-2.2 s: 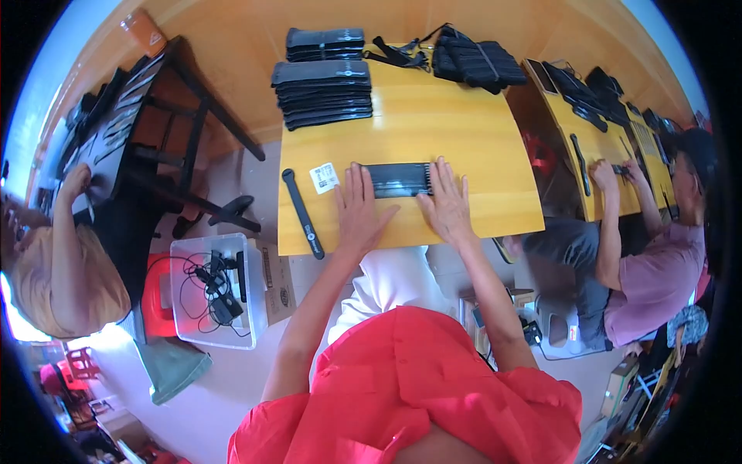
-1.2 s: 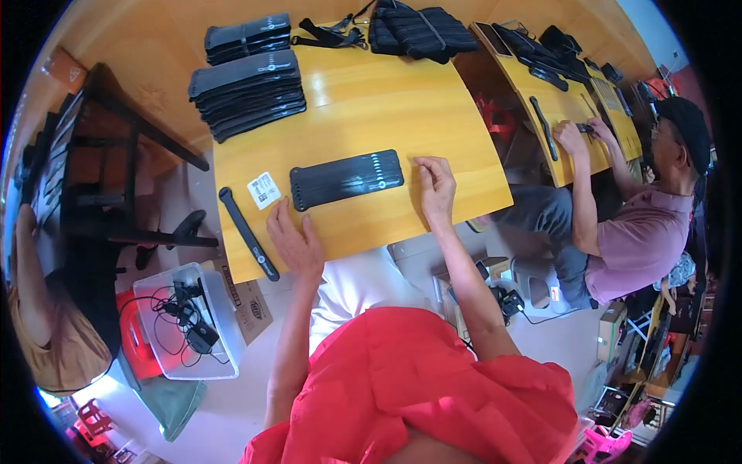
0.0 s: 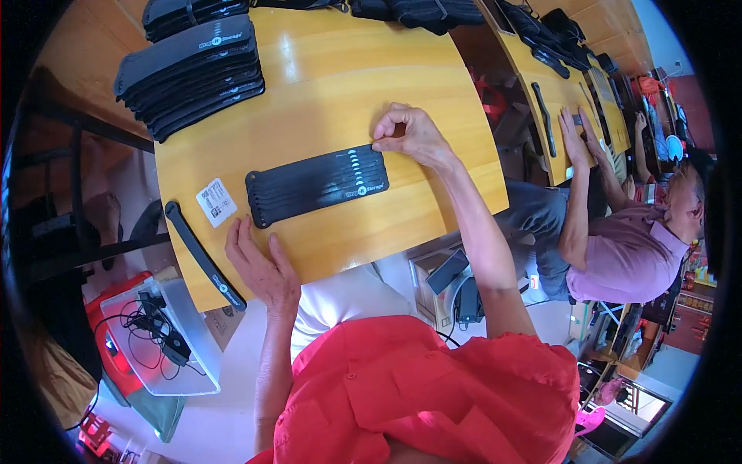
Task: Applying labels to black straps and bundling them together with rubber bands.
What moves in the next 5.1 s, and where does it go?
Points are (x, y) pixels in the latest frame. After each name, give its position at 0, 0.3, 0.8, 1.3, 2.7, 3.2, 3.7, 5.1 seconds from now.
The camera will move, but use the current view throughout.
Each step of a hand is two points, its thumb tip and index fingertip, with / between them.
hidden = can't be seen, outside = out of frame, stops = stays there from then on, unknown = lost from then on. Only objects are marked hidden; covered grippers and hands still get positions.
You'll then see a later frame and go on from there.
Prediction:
right hand: (375, 149)/(378, 139) (375, 150)/(375, 143) (380, 155)/(377, 151) (377, 159)/(380, 151) (379, 165)/(379, 151) (378, 167)/(380, 151) (380, 172)/(378, 153) (391, 173)/(392, 162)

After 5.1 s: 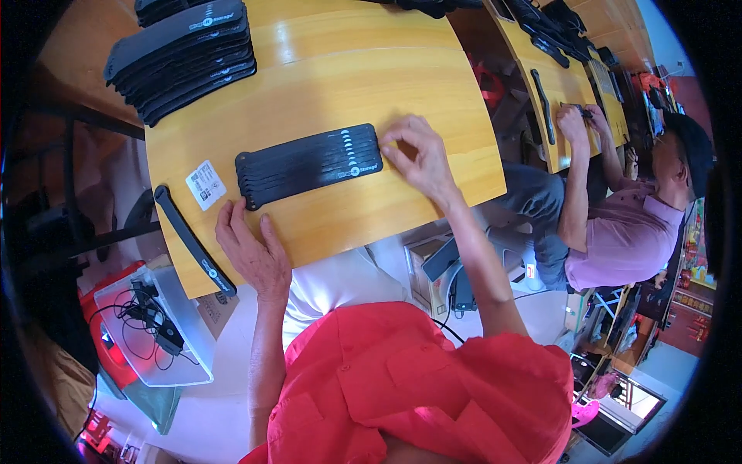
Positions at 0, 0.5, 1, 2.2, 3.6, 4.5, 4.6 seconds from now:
right hand: (385, 154)/(387, 143) (387, 179)/(382, 166) (388, 178)/(380, 158) (382, 174)/(380, 149) (381, 160)/(378, 137) (383, 151)/(376, 129) (383, 151)/(376, 129)

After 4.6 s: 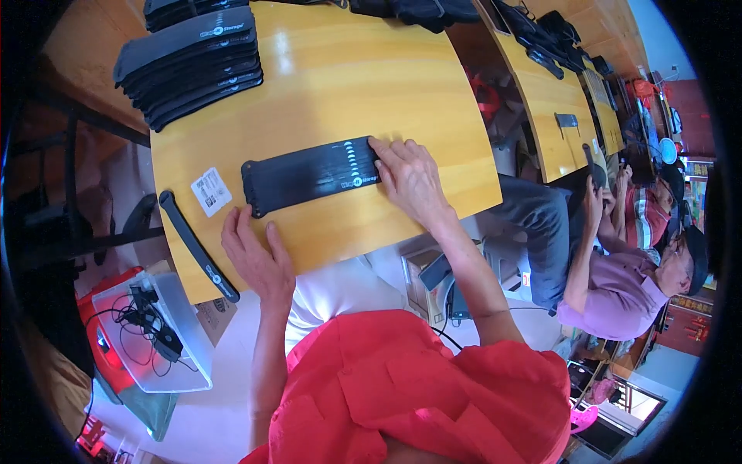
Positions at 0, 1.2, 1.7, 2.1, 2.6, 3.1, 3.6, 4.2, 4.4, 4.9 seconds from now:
thin stack of black straps: (196, 247) (196, 247) (196, 247) (233, 276) (266, 267) (271, 271) (277, 287) (265, 285) (273, 287) (310, 351)
left hand: (269, 226)/(248, 208) (269, 245)/(254, 228) (212, 327)/(208, 315) (249, 306)/(269, 287) (302, 295)/(308, 275) (337, 303)/(322, 273) (338, 312)/(324, 272) (329, 315)/(316, 273) (337, 328)/(328, 286) (301, 401)/(312, 380)
right hand: (385, 163)/(378, 141) (397, 153)/(391, 136) (226, 283)/(213, 246) (285, 325)/(268, 284) (379, 316)/(373, 309) (377, 319)/(372, 318) (378, 312)/(376, 319) (358, 323)/(355, 323) (366, 317)/(369, 319) (589, 145)/(585, 138)

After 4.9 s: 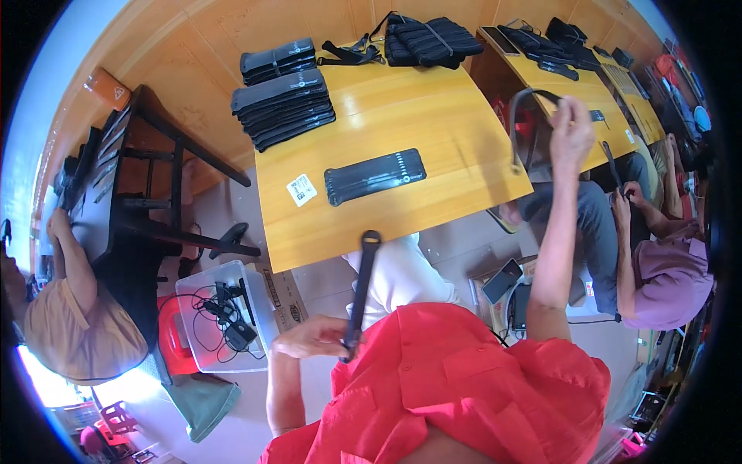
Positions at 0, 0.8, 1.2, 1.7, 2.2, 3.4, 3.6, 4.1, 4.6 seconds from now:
thin stack of black straps: (362, 293) (287, 221) stops
single black strap with white logo: (522, 99) (497, 188) (410, 230) (390, 219) (381, 208) (377, 194) stops
left hand: (348, 353)/(362, 337) (305, 249)/(290, 240) (425, 245)/(420, 222) (348, 232)/(351, 236) (331, 219)/(335, 217) (328, 208)/(327, 206) stops
right hand: (562, 103)/(560, 100) (530, 168)/(531, 151) (441, 208)/(437, 194) (446, 197)/(444, 191) (430, 191)/(430, 187) (425, 181)/(425, 177) stops

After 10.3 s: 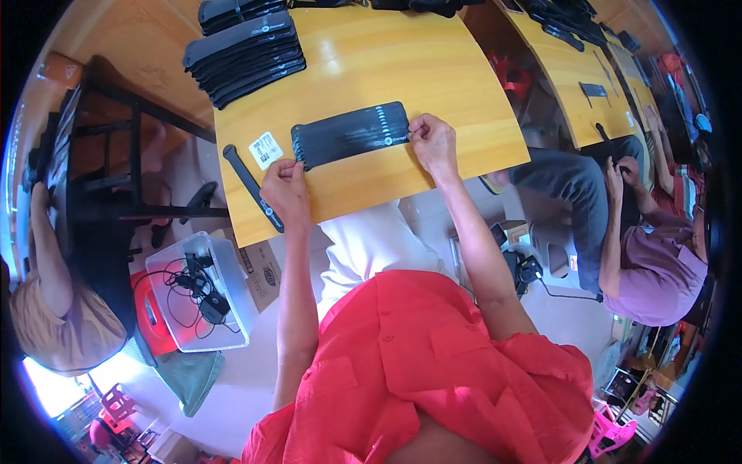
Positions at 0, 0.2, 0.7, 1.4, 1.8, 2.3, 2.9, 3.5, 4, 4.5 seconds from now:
sheet of overlapping black straps: (350, 133) (350, 133) (350, 133) (350, 133) (350, 133) (350, 133) (349, 133) (450, 119) (334, 65) (357, 129)
left hand: (298, 164)/(294, 165) (294, 160)/(292, 163) (334, 145)/(305, 119) (359, 150)/(325, 117) (319, 141)/(287, 122) (291, 117)/(280, 135) (296, 115)/(288, 130) (384, 68)/(360, 83) (314, 21)/(288, 33) (387, 179)/(385, 169)
right hand: (415, 131)/(414, 128) (413, 129)/(411, 128) (388, 123)/(395, 96) (368, 136)/(373, 102) (386, 121)/(395, 94) (440, 126)/(441, 119) (434, 132)/(439, 120) (434, 131)/(438, 121) (435, 132)/(437, 122) (440, 133)/(442, 121)

